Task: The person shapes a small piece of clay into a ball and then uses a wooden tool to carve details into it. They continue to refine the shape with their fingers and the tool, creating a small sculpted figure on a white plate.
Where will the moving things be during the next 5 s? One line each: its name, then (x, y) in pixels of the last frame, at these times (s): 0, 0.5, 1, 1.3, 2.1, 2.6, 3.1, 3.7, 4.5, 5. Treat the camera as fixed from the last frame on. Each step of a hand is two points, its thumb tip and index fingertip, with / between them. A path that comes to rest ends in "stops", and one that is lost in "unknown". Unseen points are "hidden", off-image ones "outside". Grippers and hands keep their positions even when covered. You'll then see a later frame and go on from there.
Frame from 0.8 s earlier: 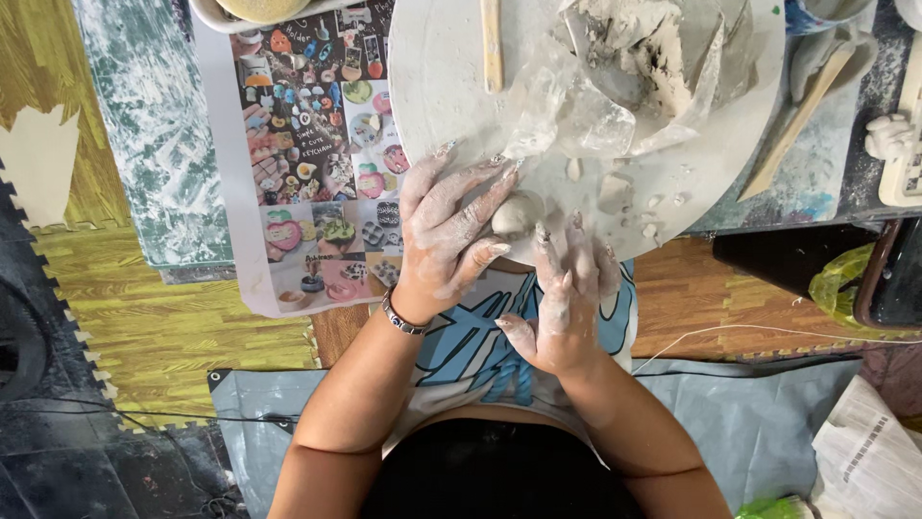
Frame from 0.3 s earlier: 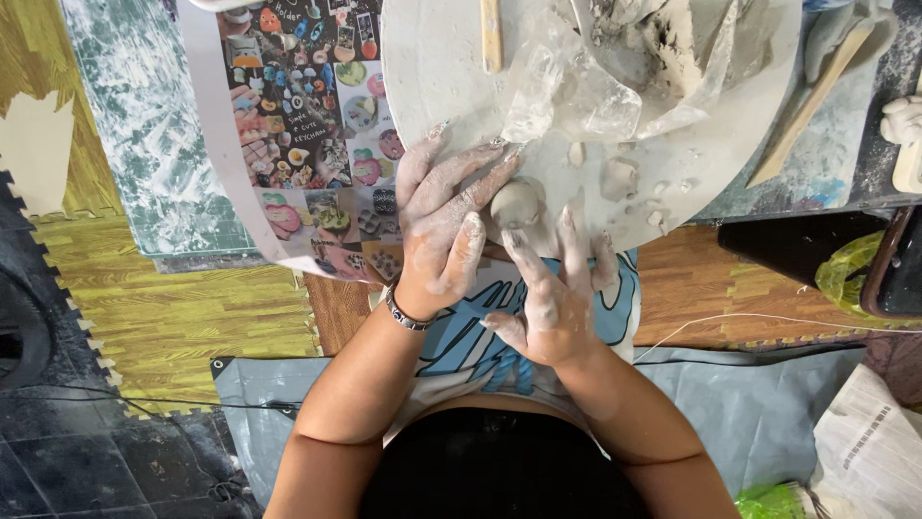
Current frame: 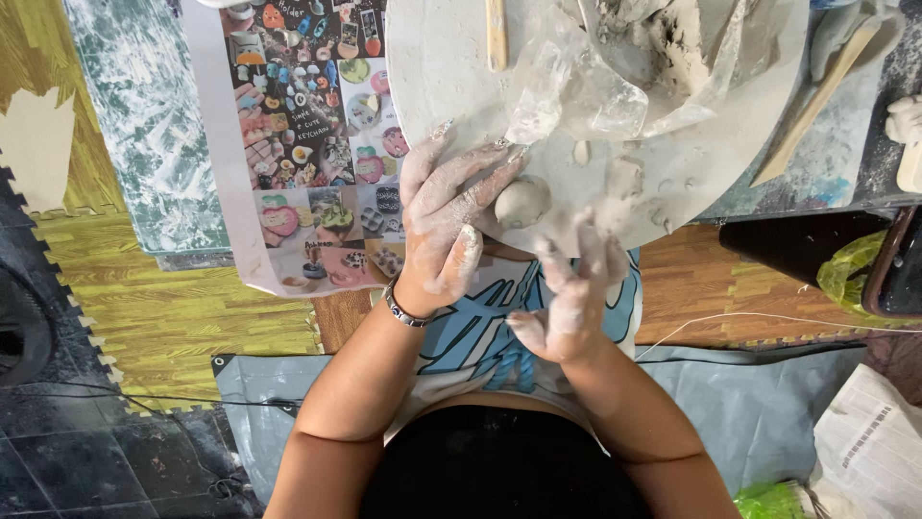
round white turntable plate: (595, 63) (595, 63) (595, 63) (595, 63) (595, 63) (595, 63) (595, 63) (595, 63) (581, 78) (576, 71)
small grey clay ball: (523, 202) (524, 202) (524, 199) (525, 199) (526, 201) (524, 201) (525, 201) (522, 203) (434, 103) (434, 103)
left hand: (478, 230)/(511, 156) (494, 228)/(511, 160) (490, 225)/(508, 155) (492, 227)/(510, 157) (508, 232)/(512, 161) (508, 228)/(512, 160) (483, 229)/(508, 159) (479, 233)/(507, 164) (113, 240)/(176, 192) (101, 248)/(160, 210)
right hand: (507, 310)/(578, 263) (509, 295)/(588, 254) (500, 297)/(575, 266) (502, 293)/(565, 261) (508, 281)/(559, 232) (514, 287)/(586, 262) (492, 295)/(544, 255) (495, 302)/(539, 259) (588, 263)/(671, 226) (523, 269)/(579, 233)

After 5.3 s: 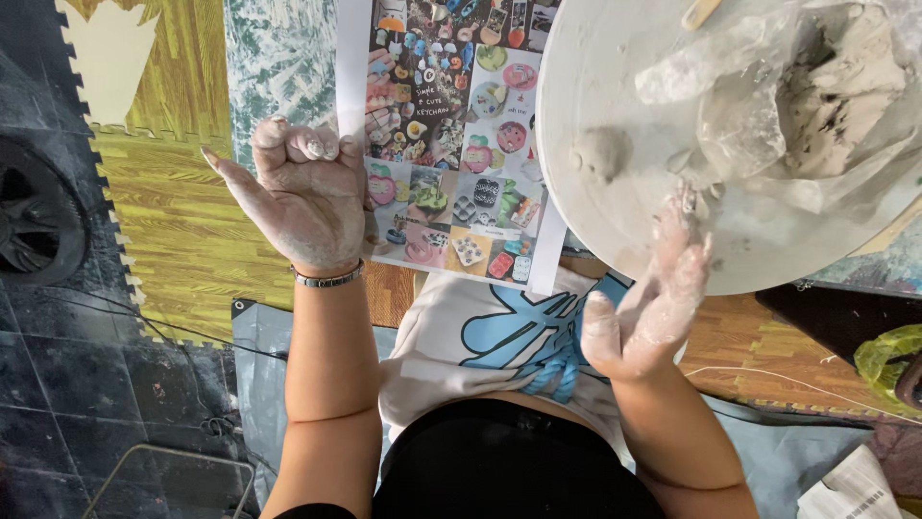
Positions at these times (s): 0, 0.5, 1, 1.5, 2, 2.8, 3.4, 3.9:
small grey clay ball: (601, 154) (601, 154) (601, 154) (601, 154) (612, 179) (612, 183) stops
left hand: (210, 168)/(280, 143) (203, 171)/(278, 148) (367, 190)/(399, 117) (542, 226)/(539, 126) (558, 237)/(568, 161) (564, 243)/(571, 159) stops
right hand: (597, 290)/(699, 250) (533, 296)/(582, 257) (559, 276)/(620, 222) (599, 310)/(730, 276) (540, 311)/(681, 283) (538, 299)/(657, 266) (529, 305)/(642, 254) (532, 321)/(652, 283)

